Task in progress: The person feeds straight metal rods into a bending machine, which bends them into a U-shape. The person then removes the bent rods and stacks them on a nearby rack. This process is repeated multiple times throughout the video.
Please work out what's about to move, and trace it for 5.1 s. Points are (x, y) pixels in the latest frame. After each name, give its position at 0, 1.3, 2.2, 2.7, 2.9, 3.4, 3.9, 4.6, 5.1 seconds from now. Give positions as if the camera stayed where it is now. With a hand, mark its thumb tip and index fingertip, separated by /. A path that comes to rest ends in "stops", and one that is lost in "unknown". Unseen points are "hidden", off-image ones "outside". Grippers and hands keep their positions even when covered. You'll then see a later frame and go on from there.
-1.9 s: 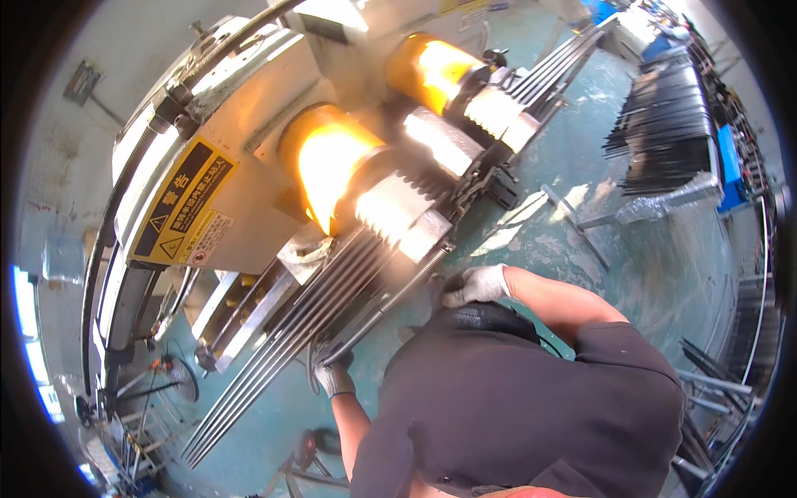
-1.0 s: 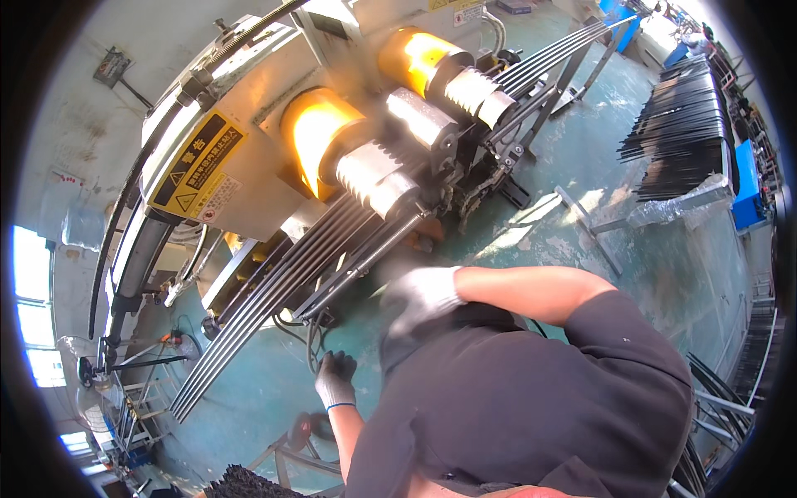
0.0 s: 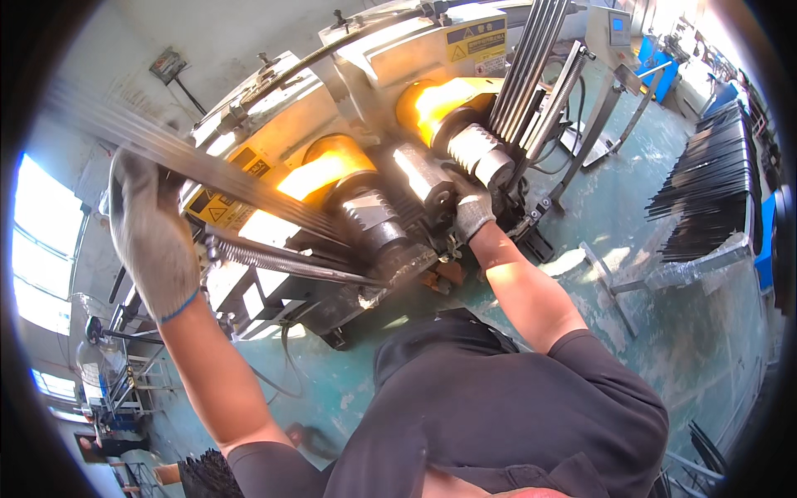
bundle of dark metal rods: (438, 227) (434, 227) (427, 230) (419, 221) (419, 216) (414, 221) (476, 331) outside outside
left hand: (126, 154)/(155, 132) (248, 45)/(236, 46) (216, 87)/(216, 86) (212, 105)/(220, 107) (217, 99)/(225, 102) (227, 96)/(237, 97) (254, 460)/(248, 455) outside unknown
right hand: (436, 182)/(439, 172) (439, 169)/(438, 170) (444, 192)/(441, 182) (443, 194)/(437, 183) (446, 188)/(440, 178) (444, 192)/(436, 183) (482, 216)/(476, 208) (359, 450)/(348, 439) unknown

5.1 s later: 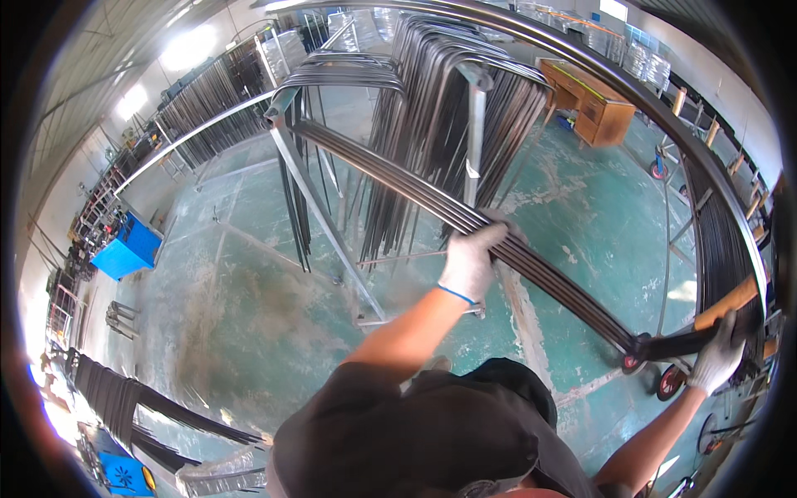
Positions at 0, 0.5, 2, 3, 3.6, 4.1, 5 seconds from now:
bundle of dark metal rods: (679, 345) (540, 54) hidden hidden hidden hidden hidden
left hand: (501, 229)/(500, 217) (371, 178)/(380, 175) (318, 204)/(313, 195) (539, 302)/(537, 301) (698, 334)/(700, 332) (722, 338)/(723, 336) (730, 323)/(731, 321)
right hand: (731, 312)/(738, 310) outside (336, 57)/(341, 41) (642, 326)/(646, 321) (735, 341)/(741, 343) (739, 311)/(744, 321) (745, 317)/(743, 326)

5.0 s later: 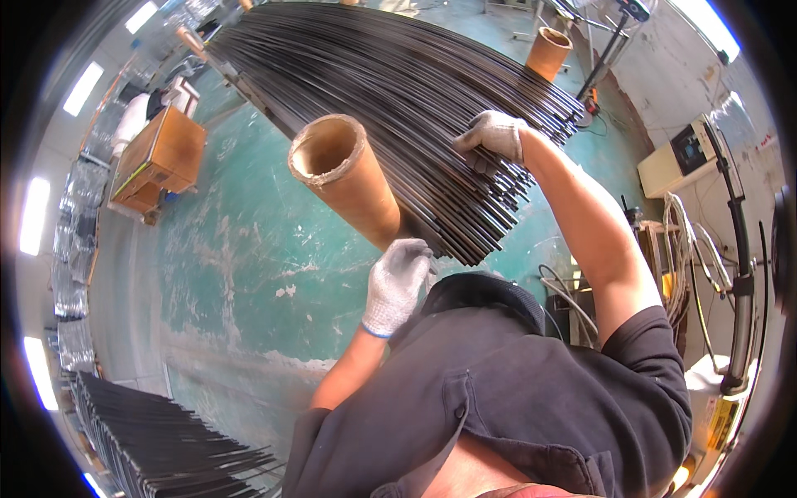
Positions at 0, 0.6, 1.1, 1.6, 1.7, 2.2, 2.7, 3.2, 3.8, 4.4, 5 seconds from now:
bundle of dark metal rods: hidden (427, 126) (374, 105) (397, 119) (424, 138) (467, 209) (601, 422) (629, 461) (632, 477) (622, 489) outside
left hand: (428, 261)/(428, 248) (475, 210)/(482, 206) (458, 276)/(463, 266) (466, 240)/(473, 235) (470, 223)/(477, 220) (454, 182)/(468, 194) (587, 278)/(591, 277) (671, 392)/(672, 390) (672, 355)/(668, 363) (672, 330)/(673, 335) (671, 353)/(670, 357)
right hand: (456, 142)/(470, 156) (562, 259)/(579, 256) (468, 186)/(481, 171) (531, 235)/(540, 226) (571, 292)/(583, 276) (626, 430)/(631, 425) outside outside outside outside/(620, 496) outside

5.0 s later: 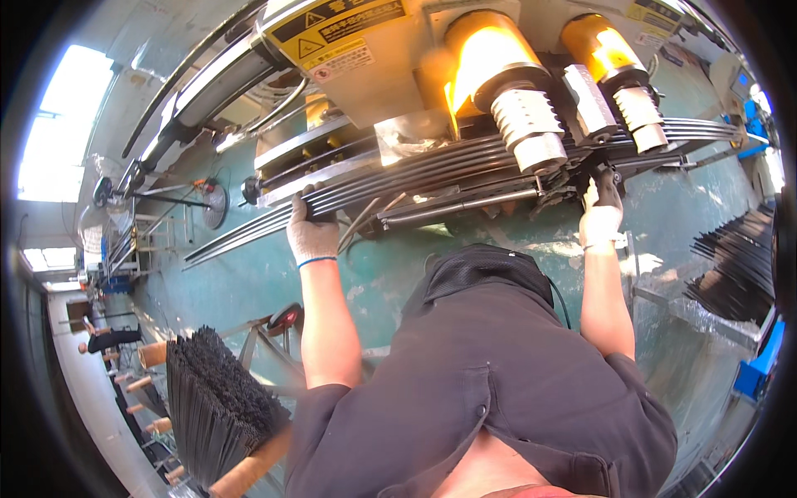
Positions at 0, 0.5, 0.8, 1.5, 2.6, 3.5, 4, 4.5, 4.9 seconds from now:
bundle of dark metal rods: (567, 152) (551, 152) (514, 164) (472, 163) (569, 151) (569, 151) (569, 151) (572, 137) (586, 145)
left hand: (292, 199)/(300, 191) (342, 179)/(356, 170) (247, 224)/(259, 206) (196, 252)/(199, 247) (209, 277)/(224, 264) (353, 227)/(364, 223) (319, 217)/(333, 209) (278, 206)/(300, 185) (186, 137)/(212, 116)
right hand: (608, 171)/(595, 165) (590, 181)/(586, 179) (574, 220)/(566, 224) (531, 260)/(526, 266) (512, 246)/(510, 253) (553, 236)/(554, 241) (589, 186)/(588, 175) (591, 139)/(582, 134) (582, 131)/(581, 132)

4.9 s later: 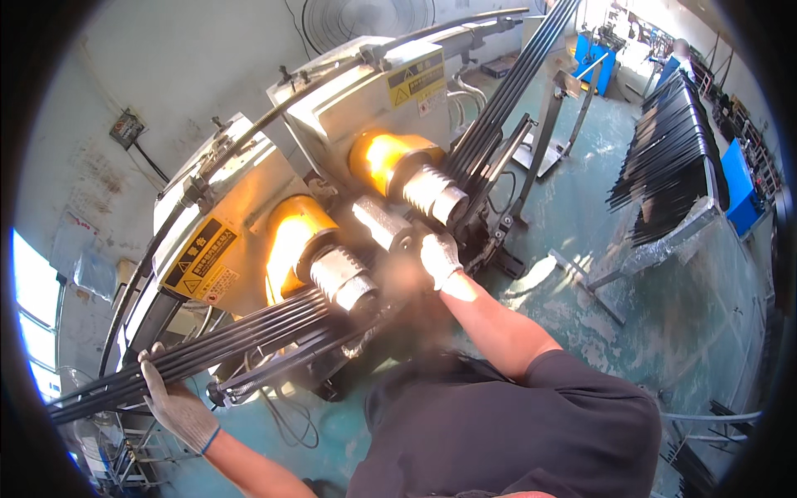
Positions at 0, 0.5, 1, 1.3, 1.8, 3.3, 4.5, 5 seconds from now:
bundle of dark metal rods: (398, 255) (405, 263) (395, 276) (390, 271) (402, 285) (400, 270) (462, 314) (589, 490)
left hand: (144, 368)/(154, 350) (164, 232)/(159, 207) (234, 151)/(220, 150) (233, 156)/(216, 144) (223, 114)/(212, 116) (172, 160)/(166, 160) outside unknown
right hand: (403, 238)/(408, 237) (403, 211)/(400, 208) (404, 213)/(406, 211) (407, 214)/(401, 214) (405, 209)/(394, 211) (402, 235)/(402, 225) (440, 244)/(431, 242) (391, 456)/(378, 453)

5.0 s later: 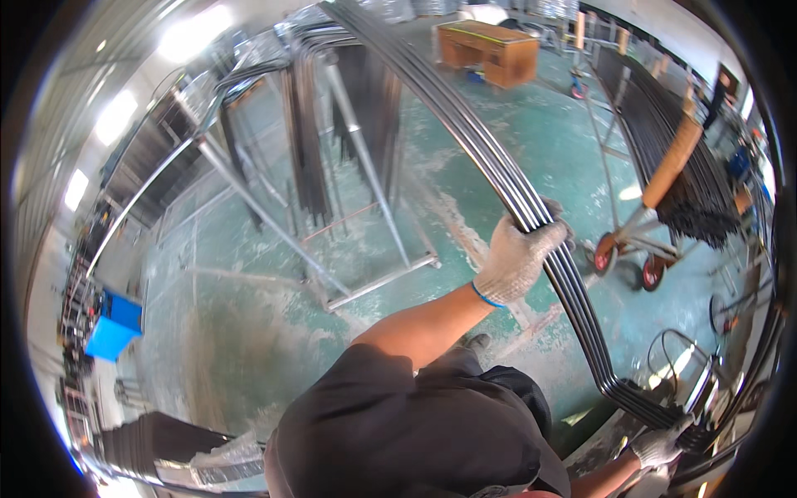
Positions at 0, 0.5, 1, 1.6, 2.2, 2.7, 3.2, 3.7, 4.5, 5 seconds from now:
bundle of dark metal rods: (650, 411) (567, 225) (322, 32) (293, 60) hidden hidden hidden hidden hidden hidden
bundle of dark metal rods: hidden hidden hidden hidden hidden hidden hidden hidden (691, 142) (701, 171)
left hand: (562, 229)/(558, 213) (364, 149)/(362, 144) (270, 145)/(270, 139) (307, 217)/(312, 215) (492, 184)/(493, 189) (656, 180)/(658, 177) (695, 188)/(697, 186) (697, 186)/(699, 183) (696, 185)/(697, 183) (706, 180)/(708, 189)
right hand: (690, 416)/(689, 411) (645, 182)/(660, 188) (290, 38)/(297, 30) (338, 167)/(341, 154) (630, 186)/(638, 185) (699, 198)/(708, 200) (717, 201)/(730, 204) (715, 193)/(720, 200) (711, 196)/(716, 209) (721, 256)/(728, 263)

